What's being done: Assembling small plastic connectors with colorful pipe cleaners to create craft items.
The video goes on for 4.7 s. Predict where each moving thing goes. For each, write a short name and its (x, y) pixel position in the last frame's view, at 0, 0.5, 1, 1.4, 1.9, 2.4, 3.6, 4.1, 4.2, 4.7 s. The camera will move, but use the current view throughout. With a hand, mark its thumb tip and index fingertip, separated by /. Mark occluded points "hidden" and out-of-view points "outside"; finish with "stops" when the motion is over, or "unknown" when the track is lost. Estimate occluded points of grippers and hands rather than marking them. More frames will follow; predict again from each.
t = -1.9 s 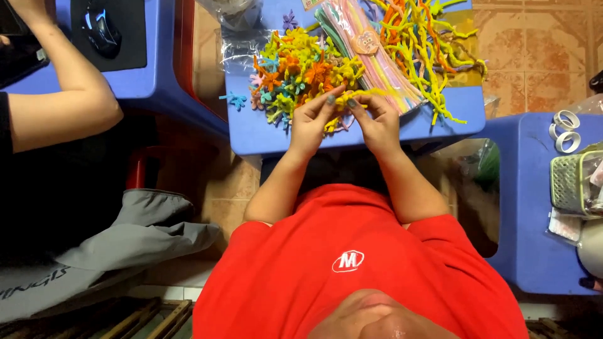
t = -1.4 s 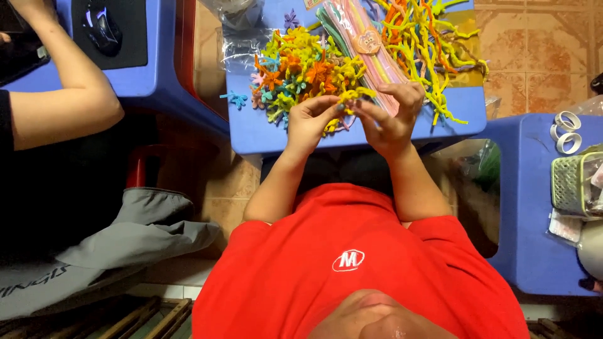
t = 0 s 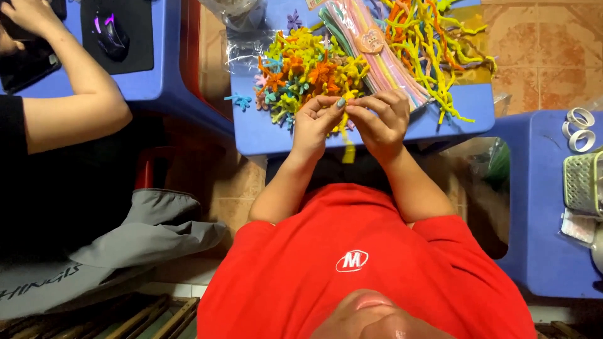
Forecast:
yellow pipe cleaner twisted into a flower: (345, 117) (355, 105) (361, 112) (365, 106) (363, 104) (354, 114) (353, 119) (346, 102) (346, 100) (331, 107)
left hand: (340, 105)/(338, 100) (344, 106)/(344, 98) (348, 110)/(350, 102) (343, 109)/(346, 102) (342, 107)/(343, 99) (347, 107)/(347, 101) (354, 125)/(357, 118) (345, 110)/(344, 102) (341, 105)/(340, 100) (329, 96)/(328, 92)
right hand: (347, 105)/(345, 108) (356, 102)/(357, 101) (360, 102)/(360, 105) (352, 103)/(354, 102) (349, 101)/(350, 100) (353, 107)/(353, 101) (356, 115)/(404, 88) (352, 102)/(355, 94) (351, 103)/(354, 96) (344, 119)/(338, 115)

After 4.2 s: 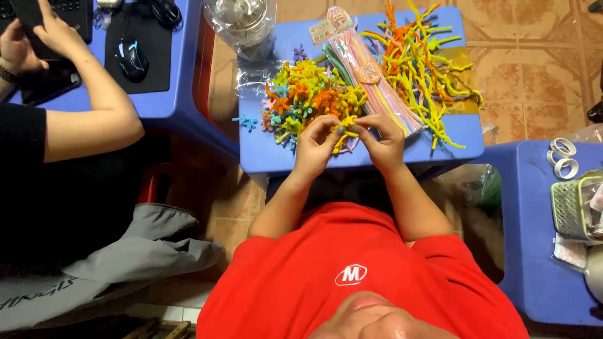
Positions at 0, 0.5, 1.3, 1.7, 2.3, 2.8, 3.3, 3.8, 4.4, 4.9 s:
yellow pipe cleaner twisted into a flower: (347, 123) (333, 129) (347, 130) (349, 140) (347, 125) (347, 130) stops
left hand: (342, 128)/(341, 123) (332, 119)/(331, 116) (326, 122)/(344, 120) (347, 140)/(348, 133) (339, 127)/(338, 123) (347, 133)/(349, 129) (348, 138)/(348, 130) (338, 129)/(336, 124) (343, 134)/(341, 124) (347, 137)/(346, 129)
right hand: (352, 126)/(355, 120) (345, 139)/(340, 135) (356, 124)/(352, 130) (358, 135)/(353, 142) (346, 132)/(348, 128) (353, 132)/(349, 137) (351, 131)/(351, 129) (346, 142)/(343, 128) (352, 128)/(354, 125) (352, 129)/(351, 126)

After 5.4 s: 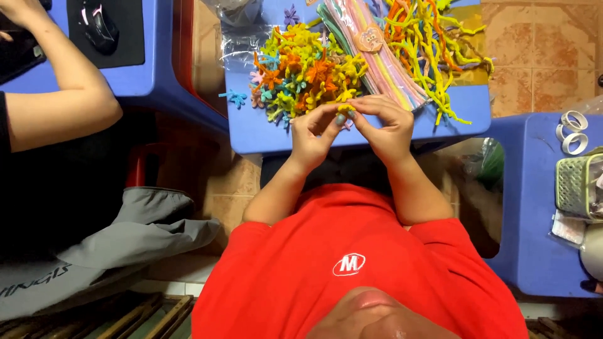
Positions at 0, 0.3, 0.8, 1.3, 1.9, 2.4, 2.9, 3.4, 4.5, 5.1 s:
yellow pipe cleaner twisted into a flower: (345, 109) (343, 105) (347, 103) (345, 104) (345, 104) (351, 101) (349, 100) (346, 103) (354, 122) (348, 106)
left hand: (346, 116)/(348, 105) (343, 109)/(344, 106) (345, 110)/(347, 103) (337, 108)/(345, 101) (339, 106)/(345, 102) (349, 112)/(349, 102) (345, 109)/(349, 104) (350, 115)/(345, 100) (351, 122)/(354, 112) (344, 109)/(349, 98)
right hand: (346, 111)/(349, 105) (348, 107)/(347, 106) (347, 108)/(353, 105) (350, 104)/(353, 106) (349, 102)/(348, 98) (350, 100)/(351, 105) (348, 101)/(349, 103) (345, 106)/(341, 103) (359, 115)/(357, 115) (345, 112)/(350, 91)

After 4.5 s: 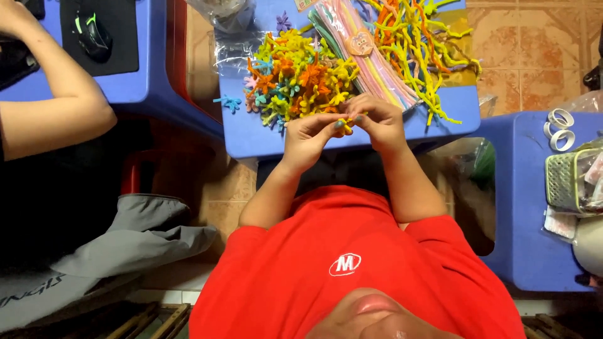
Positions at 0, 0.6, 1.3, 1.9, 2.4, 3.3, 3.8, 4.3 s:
yellow pipe cleaner twisted into a flower: (347, 123) (341, 108) (336, 100) (334, 103) (322, 121) hidden hidden hidden
long yellow pipe cleaner: hidden hidden hidden hidden hidden (423, 97) (425, 75) (351, 107)
left hand: (344, 124)/(347, 114) (337, 112)/(341, 101) (314, 99)/(332, 89) (333, 104)/(338, 91) (303, 93)/(293, 71) (309, 96)/(303, 73) (314, 97)/(309, 75) (340, 114)/(342, 92)
right hand: (352, 116)/(349, 117) (338, 114)/(342, 94) (365, 87)/(354, 75) (353, 97)/(341, 92) (348, 94)/(340, 76) (409, 77)/(410, 66) (432, 66)/(431, 61) (361, 101)/(361, 103)

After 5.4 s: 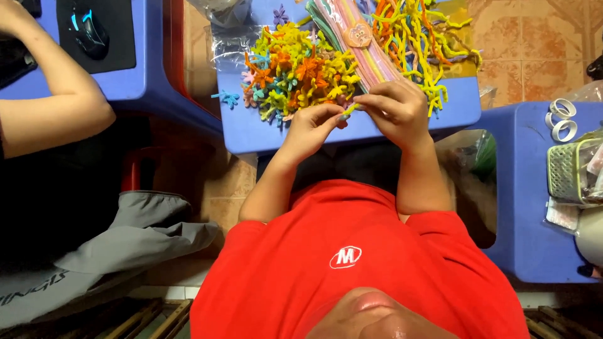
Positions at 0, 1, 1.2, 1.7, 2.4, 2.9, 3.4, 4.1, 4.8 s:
long yellow pipe cleaner: (351, 109) (319, 108) (319, 110) (317, 110) (334, 105) (328, 113) (322, 111) (328, 105) (327, 102)
left hand: (343, 116)/(348, 114) (314, 92)/(320, 89) (311, 93)/(317, 93) (307, 91)/(314, 91) (332, 96)/(337, 82) (320, 98)/(327, 95) (315, 94)/(323, 88) (317, 96)/(319, 91) (318, 93)/(327, 89)
right hand: (357, 99)/(358, 101) (323, 118)/(321, 114) (319, 118)/(317, 116) (322, 119)/(319, 115) (341, 116)/(338, 115) (336, 124)/(332, 120) (329, 122)/(326, 116) (334, 120)/(333, 113) (329, 116)/(328, 108)

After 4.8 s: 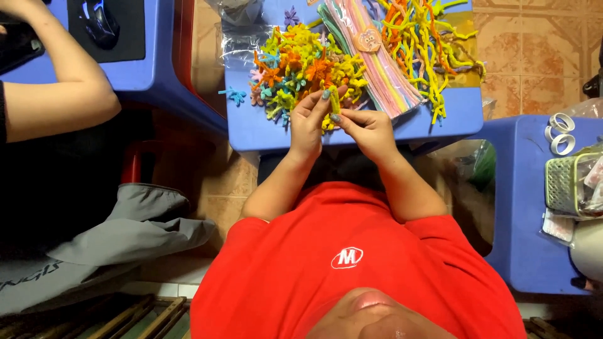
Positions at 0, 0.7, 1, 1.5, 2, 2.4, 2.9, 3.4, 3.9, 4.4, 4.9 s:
long yellow pipe cleaner: (334, 104) (338, 111) (336, 113) (336, 116) (340, 111) (341, 109) (343, 108) (341, 109) (342, 133) (345, 134) (339, 137)
left hand: (328, 94)/(336, 91) (334, 100)/(341, 101) (331, 101)/(336, 100) (326, 99)/(328, 99) (331, 99)/(327, 77) (333, 100)/(326, 79) (334, 99)/(337, 96) (330, 97)/(329, 95) (333, 99)/(334, 96) (337, 103)/(338, 99) (342, 102)/(340, 98)
right hand: (336, 117)/(335, 110) (340, 126)/(338, 118) (339, 129)/(337, 120) (340, 128)/(337, 118) (344, 125)/(344, 116) (344, 125)/(343, 116) (354, 115)/(348, 108) (335, 119)/(341, 102) (351, 103)/(349, 98) (355, 96)/(350, 96) (350, 100)/(344, 102)

